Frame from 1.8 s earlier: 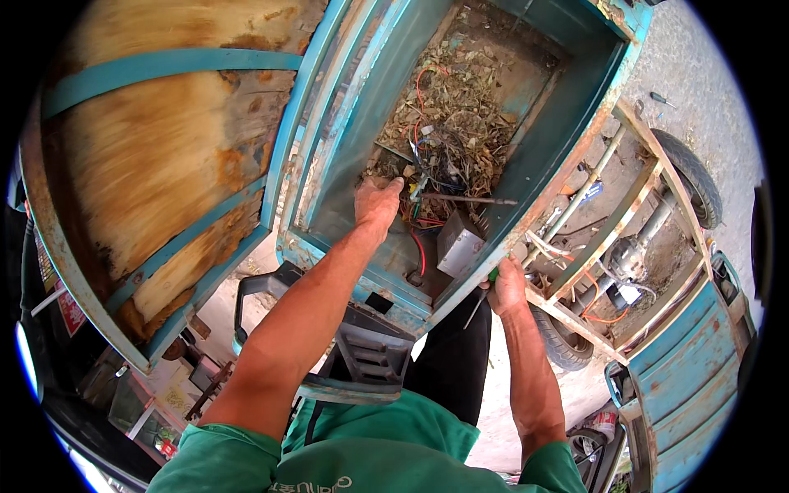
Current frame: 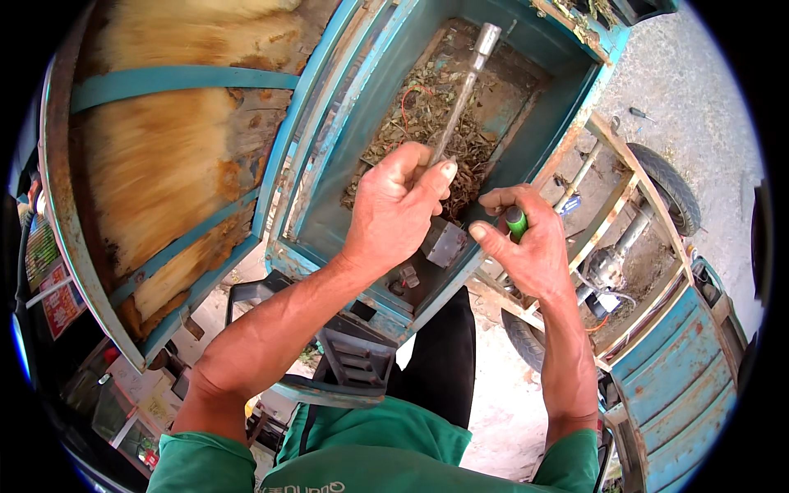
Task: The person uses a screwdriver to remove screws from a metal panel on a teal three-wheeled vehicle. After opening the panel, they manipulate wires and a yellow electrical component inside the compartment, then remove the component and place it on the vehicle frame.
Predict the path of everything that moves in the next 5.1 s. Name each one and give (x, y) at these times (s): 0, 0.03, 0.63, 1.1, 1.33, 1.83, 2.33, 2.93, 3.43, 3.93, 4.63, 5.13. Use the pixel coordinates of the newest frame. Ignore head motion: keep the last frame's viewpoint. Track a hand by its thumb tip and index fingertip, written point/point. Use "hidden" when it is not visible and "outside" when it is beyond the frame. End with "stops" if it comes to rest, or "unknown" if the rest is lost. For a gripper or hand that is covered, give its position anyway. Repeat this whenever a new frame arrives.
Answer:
green-handled screwdriver: (515, 222) (508, 218) (534, 121) (524, 114) (524, 114) (520, 111) (521, 111) (519, 109) (525, 108) stops
metal T-handle socket wrench: (460, 105) (452, 84) (431, 117) (421, 87) (427, 85) (431, 85) (429, 85) (422, 83) (429, 78) (433, 83) (428, 87) (426, 90)
silver motor controller box: (445, 244) (445, 244) (445, 244) (454, 240) (436, 215) (329, 261) (312, 242) (354, 205) (428, 110) (427, 121) stops
yellow wired terminal block: (393, 204) (393, 204) (393, 204) (393, 204) (395, 209) (401, 221) (408, 236) (407, 233) (403, 221) (414, 214) (399, 222) (416, 232)
left hand: (447, 181)/(438, 181) (449, 159)/(444, 165) (443, 241)/(437, 203) (440, 250)/(464, 216) (434, 244)/(432, 173) (326, 302)/(276, 247) (281, 252)/(288, 264) (349, 218)/(288, 176) (440, 126)/(402, 83) (386, 155)/(382, 152) (400, 222)/(394, 200) (418, 237)/(414, 221)
right hand: (484, 227)/(494, 207) (473, 226)/(487, 199) (525, 120)/(530, 104) (512, 113)/(522, 98) (513, 114)/(525, 101) (512, 112)/(524, 101) (512, 112)/(524, 102) (507, 109)/(521, 98) (512, 107)/(526, 97) stops

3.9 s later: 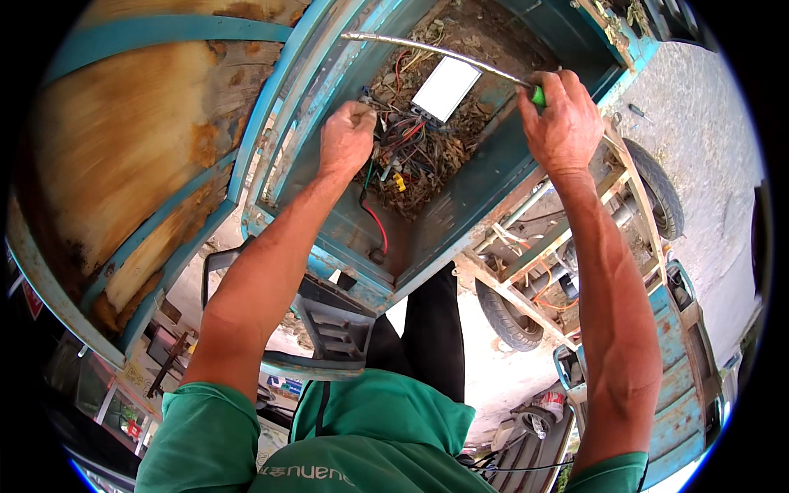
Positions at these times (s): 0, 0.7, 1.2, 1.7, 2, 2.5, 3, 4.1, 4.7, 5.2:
yellow wired terminal block: (399, 181) (381, 187) (399, 198) (388, 191) (397, 196) (403, 198) (397, 185) (417, 180) (423, 176) (414, 184)
left hand: (376, 118)/(370, 114) (382, 185)/(377, 162) (400, 203)/(396, 185) (384, 170)/(383, 162) (386, 168)/(388, 164) (384, 171)/(389, 165) (390, 178)/(390, 176) (409, 175)/(409, 178) (415, 169)/(420, 174) (406, 176)/(408, 179)

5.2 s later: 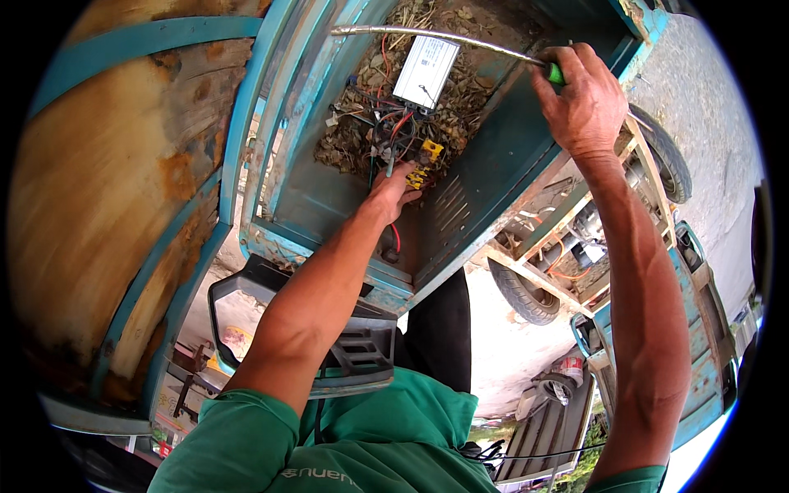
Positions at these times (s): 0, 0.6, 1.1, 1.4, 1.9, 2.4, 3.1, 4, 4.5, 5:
green-handled screwdriver: (556, 74) (557, 74) (557, 69) (555, 70) (546, 24) (611, 50) (475, 69) stops
metal T-handle socket wrench: (441, 35) (441, 33) (441, 19) (433, 17) (418, 23) (404, 30) (489, 16) (481, 107) (455, 150) (462, 137)
left hand: (410, 163)/(412, 165) (410, 162)/(410, 167) (407, 159)/(402, 161) (407, 156)/(397, 159) (410, 158)/(415, 161) stops
right hand: (538, 70)/(555, 59) (538, 71)/(554, 57) (536, 64)/(552, 50) (535, 64)/(547, 46) (537, 44)/(542, 31) (507, 40)/(511, 21) (524, 9)/(513, 26) (511, 106)/(510, 96) (486, 135)/(481, 131) (489, 87)/(486, 83)

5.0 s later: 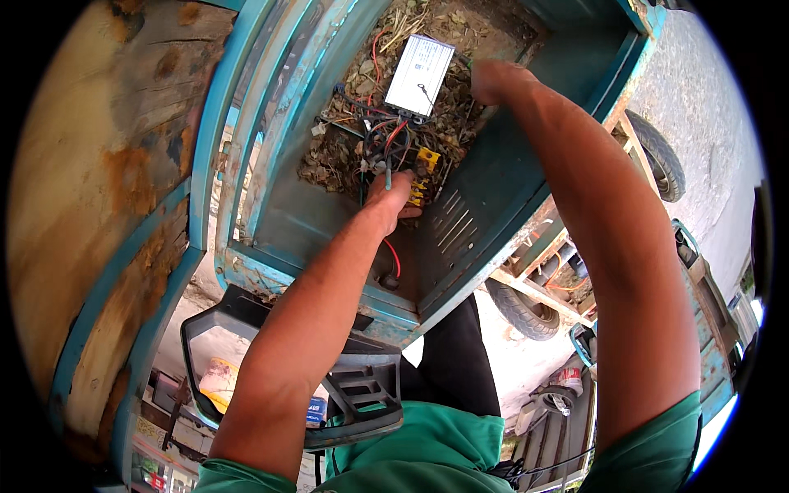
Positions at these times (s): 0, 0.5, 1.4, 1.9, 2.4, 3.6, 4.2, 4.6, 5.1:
green-handled screwdriver: (467, 62) (459, 52) (451, 41) (466, 59) stops
metal T-handle socket wrench: (454, 158) (454, 158) (454, 158) (460, 119) (509, 184) (491, 225) (461, 213) (478, 199) (484, 206)
right hand: (486, 94)/(482, 90) (480, 88)/(478, 83) (474, 83)/(475, 79) (461, 91)/(469, 96) (558, 171)/(556, 166) (543, 234)/(540, 229) (503, 245)/(490, 224) (529, 227)/(529, 181) (528, 246)/(551, 212)

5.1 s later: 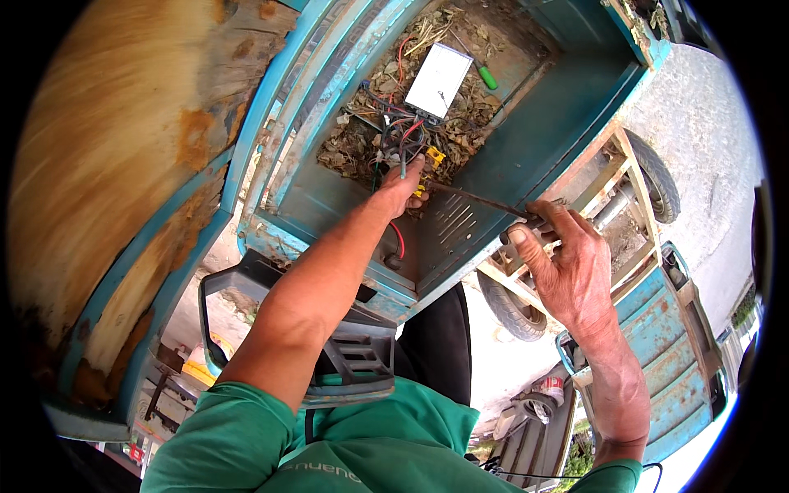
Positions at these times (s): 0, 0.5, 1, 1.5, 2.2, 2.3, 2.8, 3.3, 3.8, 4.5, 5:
metal T-handle socket wrench: (483, 201) (481, 200) (471, 196) (488, 196) (482, 194) (484, 195) (476, 202) (482, 202) (474, 206) (479, 225) (475, 221)
right hand: (515, 231)/(538, 208) (521, 242)/(525, 191) (524, 230)/(502, 205) (531, 228)/(541, 203) (538, 241)/(527, 211) (540, 239)/(530, 208) (540, 249)/(520, 214) (534, 243)/(524, 203) (525, 245)/(510, 232) (537, 272)/(527, 255) (525, 259)/(517, 249)

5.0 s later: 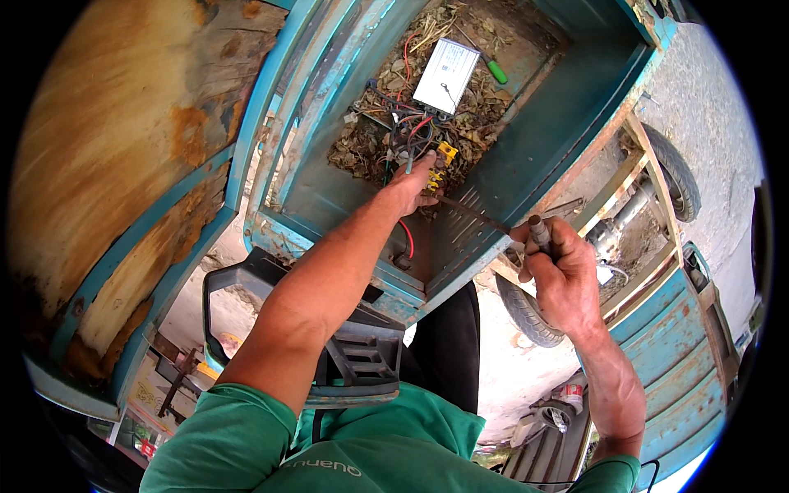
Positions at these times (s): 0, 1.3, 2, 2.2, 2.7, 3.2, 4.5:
metal T-handle socket wrench: (486, 219) (473, 210) (474, 197) (472, 195) (480, 195) (479, 205) (484, 199)
right hand: (538, 258)/(529, 248) (515, 239)/(507, 228) (529, 240)/(526, 217) (502, 249)/(520, 210) (542, 249)/(524, 164) (547, 236)/(524, 204) (538, 267)/(529, 223)

